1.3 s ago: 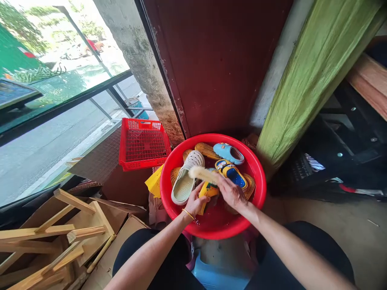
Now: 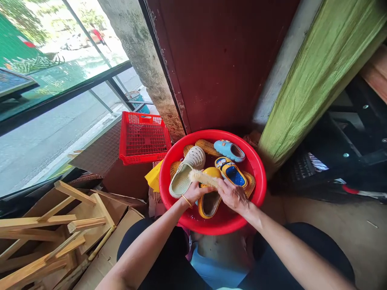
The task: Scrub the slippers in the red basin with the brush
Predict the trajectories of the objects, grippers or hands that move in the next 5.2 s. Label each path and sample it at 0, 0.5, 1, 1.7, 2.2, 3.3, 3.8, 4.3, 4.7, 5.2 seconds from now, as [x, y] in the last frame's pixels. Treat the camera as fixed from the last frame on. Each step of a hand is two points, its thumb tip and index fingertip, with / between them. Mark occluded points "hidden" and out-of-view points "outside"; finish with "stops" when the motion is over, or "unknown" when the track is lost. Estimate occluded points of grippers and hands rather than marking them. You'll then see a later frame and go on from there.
scrub brush with blue handle: [212, 181] [218, 177] [222, 181] [222, 178] [217, 177] [231, 180] [225, 182] [228, 185] [230, 183] [228, 180]
yellow slipper with green charm: hidden [206, 194] [202, 194] [207, 189] [209, 189] [210, 185] [209, 197] [211, 198] [215, 187] [213, 183]
right hand: [219, 185]/[217, 182] [221, 183]/[220, 183] [224, 184]/[224, 185] [222, 179]/[221, 179] [217, 179]/[214, 171] [231, 175]/[231, 173] [224, 179]/[223, 178] [226, 181]/[225, 182] [226, 182]/[225, 182] [226, 177]/[224, 170]

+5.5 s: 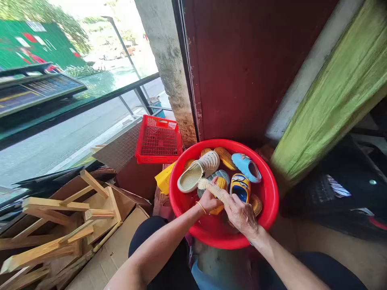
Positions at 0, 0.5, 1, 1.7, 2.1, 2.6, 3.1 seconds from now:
scrub brush with blue handle: [225, 198] [239, 192] [228, 202] [226, 204] [228, 195] [227, 197] [243, 189]
yellow slipper with green charm: [218, 194] [224, 194] [220, 206] [217, 202] [214, 191] [215, 191] [214, 188]
left hand: [225, 203]/[221, 179] [229, 208]/[224, 180] [226, 210]/[220, 201] [218, 208]/[216, 201] [214, 200]/[217, 185] [213, 197]/[215, 184] [204, 185]/[207, 173]
right hand: [228, 199]/[223, 189] [236, 188]/[233, 182] [225, 198]/[220, 193] [223, 201]/[221, 199] [228, 193]/[225, 190] [229, 195]/[226, 192] [236, 184]/[235, 179]

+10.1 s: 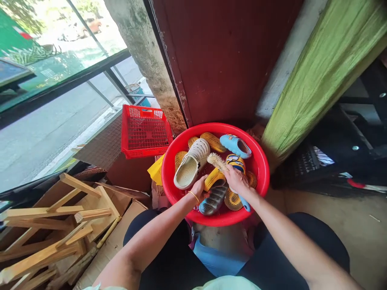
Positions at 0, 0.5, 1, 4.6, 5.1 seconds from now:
scrub brush with blue handle: [229, 176] [232, 174] [219, 192] hidden [225, 182]
left hand: [208, 175]/[211, 181] [210, 177]/[210, 175] [202, 184]/[204, 178] unknown
right hand: [224, 172]/[224, 171] [229, 169]/[229, 168] [215, 186]/[216, 185] unknown

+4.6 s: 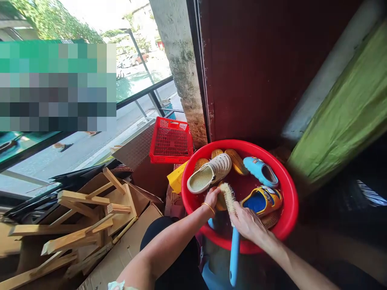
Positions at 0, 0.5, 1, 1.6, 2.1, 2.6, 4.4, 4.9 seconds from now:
scrub brush with blue handle: hidden [245, 203] [237, 216] [233, 223] [238, 202] [240, 206] [228, 219] [241, 202]

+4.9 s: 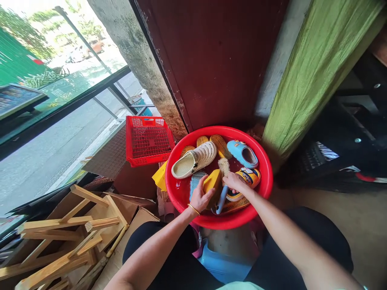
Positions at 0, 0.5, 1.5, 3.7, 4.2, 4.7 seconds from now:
scrub brush with blue handle: [225, 184] [225, 186] [225, 186] [214, 203] [230, 173] hidden
yellow slipper with green charm: [212, 184] [214, 185] [213, 185] [214, 178] [211, 182] [216, 175]
left hand: [216, 190]/[209, 177] [219, 195]/[212, 178] [221, 197]/[216, 181] [196, 173]/[206, 177] [203, 178]/[205, 179] [224, 190]/[211, 171]
right hand: [224, 179]/[227, 188] [224, 182]/[226, 186] [224, 182]/[226, 186] [213, 192]/[213, 193] [228, 168]/[225, 170] unknown

